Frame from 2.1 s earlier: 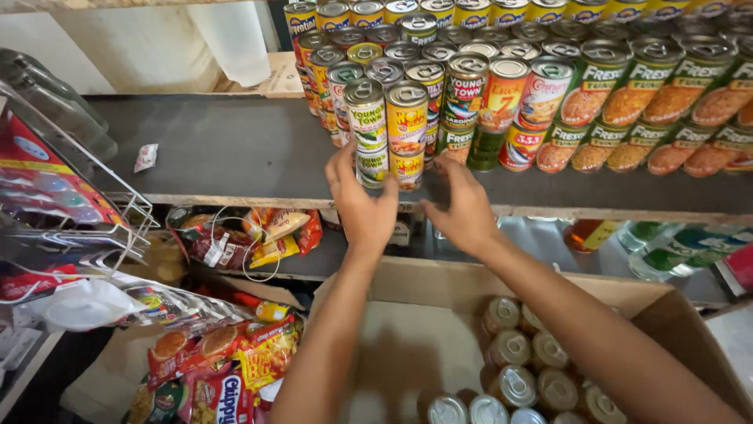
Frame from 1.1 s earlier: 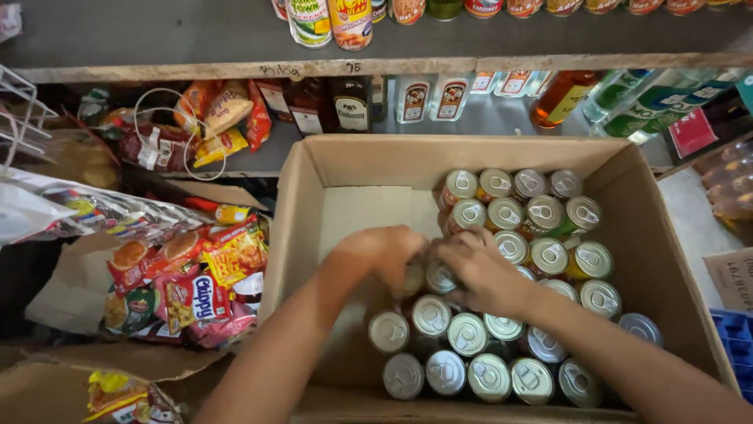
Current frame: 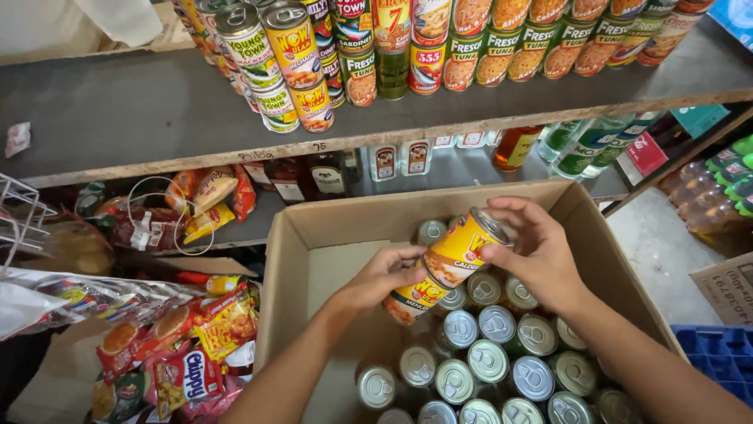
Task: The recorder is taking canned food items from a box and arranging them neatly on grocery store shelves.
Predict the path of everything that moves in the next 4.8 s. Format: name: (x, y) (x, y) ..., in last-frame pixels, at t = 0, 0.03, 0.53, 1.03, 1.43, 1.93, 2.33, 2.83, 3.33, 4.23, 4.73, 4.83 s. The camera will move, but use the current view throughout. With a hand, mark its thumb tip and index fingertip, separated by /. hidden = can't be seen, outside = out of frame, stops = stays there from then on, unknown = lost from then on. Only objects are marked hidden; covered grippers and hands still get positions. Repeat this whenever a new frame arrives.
yellow Wow Ulam caldereta can: (466, 247) (466, 246) (453, 221) (456, 222) (451, 218) (422, 141) (343, 15) (339, 47) stops
yellow Wow Ulam menudo can: (414, 297) (414, 296) (428, 284) (427, 286) (428, 282) (409, 206) (353, 79) (350, 96) stops
yellow-orange Wow Ulam lechon paksiw can: (416, 367) (416, 367) (416, 367) (416, 367) (416, 367) (416, 367) (416, 367) (416, 367) (416, 367) (448, 268) (457, 287) (454, 285)
yellow Wow Ulam afritada can: (375, 386) (375, 386) (375, 386) (375, 386) (375, 386) (375, 386) (375, 386) (375, 386) (375, 386) (386, 301) (401, 335) (409, 336)
left hand: (425, 274)/(440, 257) (424, 272)/(441, 255) (421, 255)/(439, 232) (423, 258)/(435, 229) (421, 255)/(426, 225) (403, 191)/(399, 160) (363, 97)/(333, 60) (373, 121)/(336, 77) (377, 374)/(380, 333) (383, 304)/(385, 279) (426, 330)/(436, 298) (432, 332)/(440, 300)
right hand: (484, 254)/(492, 203) (483, 256)/(492, 201) (452, 285)/(470, 212) (446, 291)/(473, 220) (447, 287)/(475, 215) (413, 222)/(452, 143) (350, 93)/(376, 8) (365, 120)/(378, 50) (437, 348)/(411, 319) (486, 270)/(490, 225) (500, 287)/(483, 240) (491, 284)/(476, 241)

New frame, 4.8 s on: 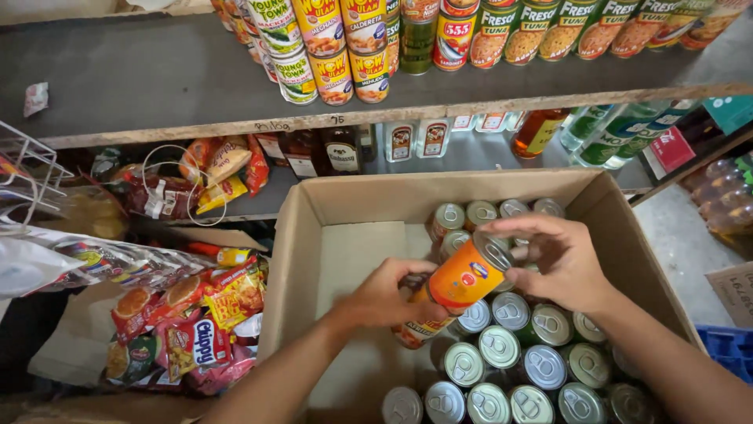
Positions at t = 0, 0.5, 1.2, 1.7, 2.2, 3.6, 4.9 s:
yellow-orange Wow Ulam lechon paksiw can: (469, 273) (467, 267) (448, 237) (457, 94) outside hidden (423, 6)
yellow Wow Ulam afritada can: (421, 322) (429, 306) (434, 291) (438, 163) (413, 54) (411, 68) (411, 68)
red Young's Town sardines can: (444, 402) (444, 402) (444, 402) hidden hidden (436, 395) (473, 256)
white-green Young's Town can: (401, 405) (401, 405) (401, 405) hidden hidden hidden (431, 270)
left hand: (443, 319)/(453, 287) (446, 315)/(449, 276) (441, 284)/(443, 246) (449, 157)/(434, 118) (413, 88)/(399, 39) (394, 404)/(402, 378) (459, 302)/(427, 262)
right hand: (508, 274)/(495, 229) (472, 268)/(485, 232) (448, 308)/(466, 229) (431, 193)/(462, 116) (413, 84)/(434, 10) (458, 419)/(419, 377) (508, 265)/(502, 219)

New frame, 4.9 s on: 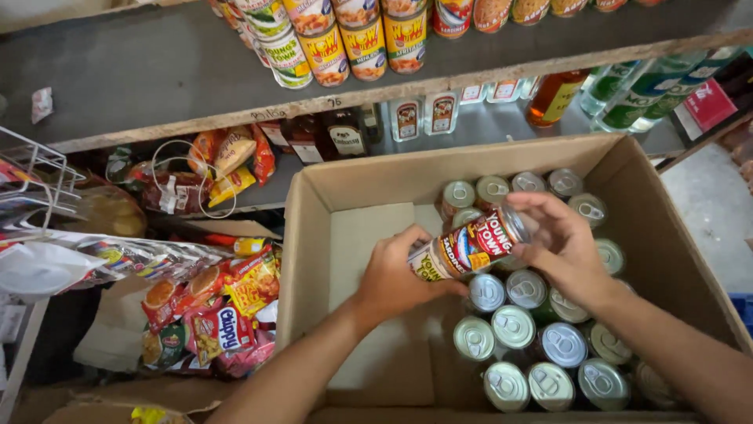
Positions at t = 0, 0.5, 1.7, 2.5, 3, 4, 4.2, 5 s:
red Young's Town sardines can: (482, 241) (485, 259) (462, 392) (458, 375) stops
white-green Young's Town can: (433, 261) (411, 252) (414, 370) (403, 376) (396, 380) stops
red-yellow 555 sardines can: (492, 192) (492, 192) (492, 192) (492, 197) (534, 166) (507, 216) (510, 214) (488, 190)
red-yellow 555 sardines can: (456, 198) (456, 198) (456, 198) (461, 206) (449, 200) (470, 261) (472, 256) (460, 242)
left hand: (467, 291)/(433, 250) (431, 275)/(408, 243) (396, 395)/(405, 361) (449, 209)/(464, 190) (460, 219)/(457, 164) (490, 283)/(486, 222) (493, 279)/(485, 220) (483, 252)/(460, 200)
right hand: (519, 250)/(512, 201) (514, 277)/(500, 226) (482, 409)/(447, 391) (483, 204)/(497, 177) (558, 167)/(595, 127) (514, 219)/(537, 174) (503, 220)/(536, 177) (485, 248)/(488, 190)

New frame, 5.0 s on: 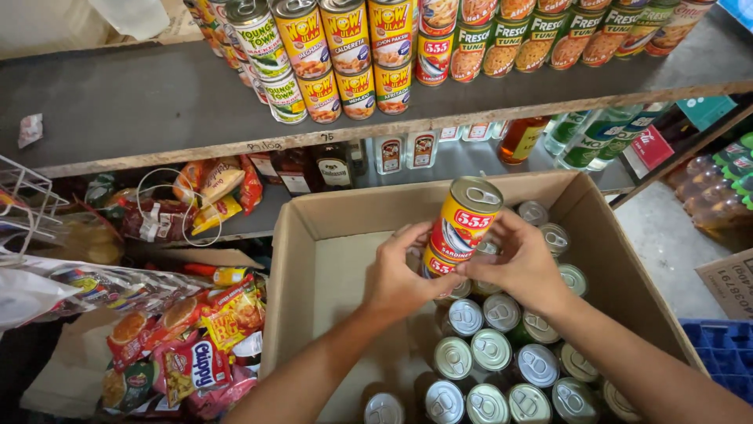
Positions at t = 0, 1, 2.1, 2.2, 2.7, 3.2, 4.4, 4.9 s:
red-yellow 555 sardines can: (465, 218) (461, 17) (427, 24) stops
red-yellow 555 sardines can: (441, 265) (448, 86) (426, 81) stops
red-yellow 555 sardines can: (481, 248) (481, 248) (476, 248) (477, 246) (463, 240) (464, 245) (484, 206) (482, 211)
red-yellow 555 sardines can: (446, 252) (446, 252) (445, 253) (448, 249) (426, 239) (418, 246) (439, 232) (445, 249)
left hand: (462, 274)/(441, 227) (476, 98)/(429, 45) (432, 268)/(454, 227) (437, 268)/(458, 233) (432, 243)/(425, 204) (429, 242)/(425, 206) (453, 251)/(451, 201) (457, 259)/(460, 214)
right hand: (464, 271)/(465, 218) (440, 106)/(469, 42) (493, 260)/(471, 229) (494, 259)/(466, 229) (456, 259)/(454, 225) (465, 260)/(450, 220) (508, 205)/(503, 172) (495, 232)/(515, 159)

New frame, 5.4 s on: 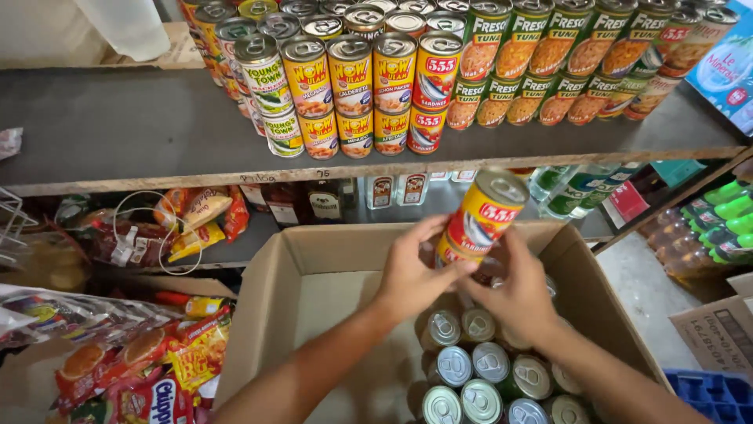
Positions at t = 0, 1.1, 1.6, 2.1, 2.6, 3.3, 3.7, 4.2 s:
red-yellow 555 sardines can: (486, 213) (473, 79) stops
red-yellow 555 sardines can: (456, 256) (461, 126) stops
yellow Wow Ulam menudo can: (478, 325) (478, 325) (478, 324) (472, 298) (481, 274) (478, 265) (452, 240) (453, 246)
yellow Wow Ulam mechado can: (440, 330) (440, 330) (445, 331) (433, 319) (434, 326) (447, 321) (443, 303) (444, 304)
left hand: (474, 265)/(461, 220) (478, 173)/(466, 135) (440, 342)/(457, 318) (437, 330)/(441, 281) (448, 304)/(448, 270) (456, 304)/(455, 277) (443, 281)/(436, 255) (446, 286)/(441, 256)
right hand: (459, 279)/(481, 224) (464, 141)/(488, 90) (506, 341)/(465, 307) (483, 315)/(471, 269) (511, 279)/(515, 224) (496, 297)/(503, 229) (451, 326)/(472, 252) (451, 323)/(473, 262)

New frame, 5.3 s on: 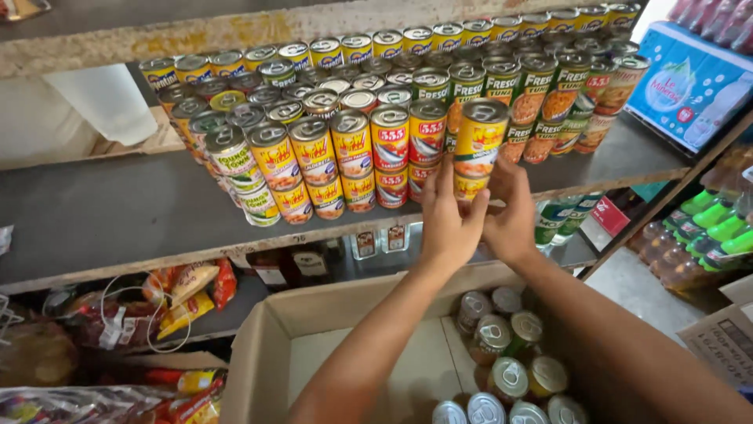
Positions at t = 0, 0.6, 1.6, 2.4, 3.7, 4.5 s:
yellow Wow Ulam menudo can: (480, 139) (459, 139) stops
yellow Wow Ulam mechado can: (469, 184) (456, 170) (452, 179) stops
white-green Young's Town can: (486, 410) (486, 410) (473, 389) (432, 371) (493, 237) (500, 132)
white-green Young's Town can: (448, 415) (448, 415) (434, 405) (414, 391) (481, 287) (487, 178)
left hand: (490, 194)/(453, 154) (479, 208)/(458, 181) (432, 423)/(446, 375) (417, 402)/(425, 353) (479, 291)/(469, 244) (500, 257)/(492, 230)
right hand: (459, 205)/(495, 156) (449, 189)/(473, 142) (486, 406)/(461, 364) (449, 387)/(430, 350) (475, 298)/(495, 252) (473, 191)/(498, 148)

